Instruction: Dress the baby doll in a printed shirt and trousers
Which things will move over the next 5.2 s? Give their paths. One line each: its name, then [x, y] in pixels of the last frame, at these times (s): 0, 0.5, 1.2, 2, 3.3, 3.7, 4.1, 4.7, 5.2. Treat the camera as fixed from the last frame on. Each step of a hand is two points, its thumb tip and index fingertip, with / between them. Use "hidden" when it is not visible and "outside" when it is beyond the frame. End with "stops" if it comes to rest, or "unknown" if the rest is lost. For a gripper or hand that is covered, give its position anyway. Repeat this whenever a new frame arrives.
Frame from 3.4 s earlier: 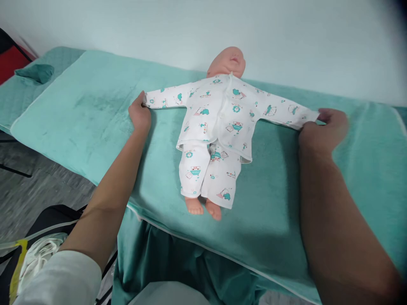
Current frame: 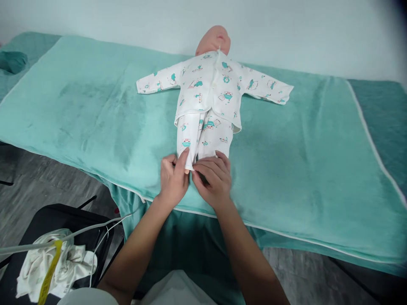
left hand: [186, 167]/[187, 148] [191, 168]/[185, 151] [201, 167]/[207, 158] [204, 169]/[205, 168] [203, 175]/[204, 170] [190, 175]/[185, 162] [192, 172]/[188, 159] [183, 167]/[185, 165] [190, 175]/[189, 166]
right hand: [195, 168]/[193, 170] [208, 170]/[206, 166] [221, 164]/[221, 165] [210, 175]/[221, 171] [212, 174]/[222, 176] [210, 175]/[223, 171] [211, 174]/[220, 171] [211, 173]/[220, 172] [215, 179]/[223, 172]

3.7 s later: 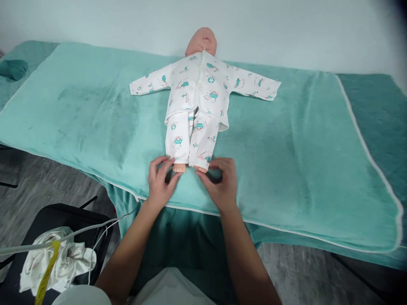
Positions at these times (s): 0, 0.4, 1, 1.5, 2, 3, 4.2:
left hand: [180, 171]/[175, 159] [182, 169]/[178, 156] [173, 163]/[174, 161] [180, 171]/[178, 162] [185, 115]/[181, 105] [195, 102]/[190, 103] [146, 105]/[135, 95]
right hand: [198, 170]/[209, 166] [199, 169]/[206, 166] [200, 168]/[207, 167] [202, 174]/[209, 167] [221, 120]/[217, 107] [205, 124]/[203, 121] [248, 109]/[264, 101]

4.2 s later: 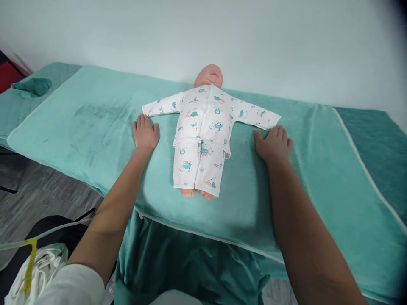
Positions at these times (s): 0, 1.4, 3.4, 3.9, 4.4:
crumpled cream printed garment: [38, 273] [64, 255] [291, 184] stops
left hand: [157, 125]/[147, 115] [78, 268]/[76, 266] unknown
right hand: [253, 134]/[269, 128] [252, 212]/[254, 196] [282, 262]/[315, 266] [205, 267]/[202, 261] [186, 266]/[178, 259]

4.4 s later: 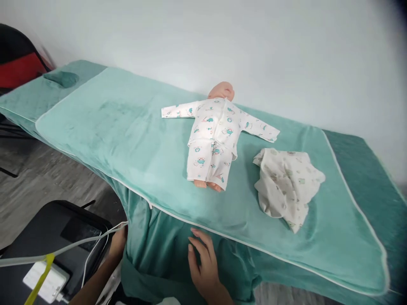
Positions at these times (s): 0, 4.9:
left hand: [129, 229]/[131, 228] outside

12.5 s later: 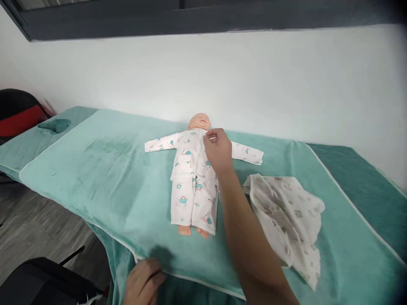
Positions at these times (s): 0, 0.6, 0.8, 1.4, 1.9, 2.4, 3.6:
left hand: [148, 282]/[165, 278] [195, 138]/[206, 131] [196, 136]/[204, 131] [197, 143]/[201, 141] [192, 142]/[200, 141] [193, 142]/[202, 141] [198, 153]/[202, 153]
right hand: [206, 138]/[207, 137] [202, 134]/[204, 136] [203, 132]/[203, 134] [206, 144]/[202, 138] [196, 147]/[204, 144] [202, 144]/[202, 146] [211, 145]/[212, 147]

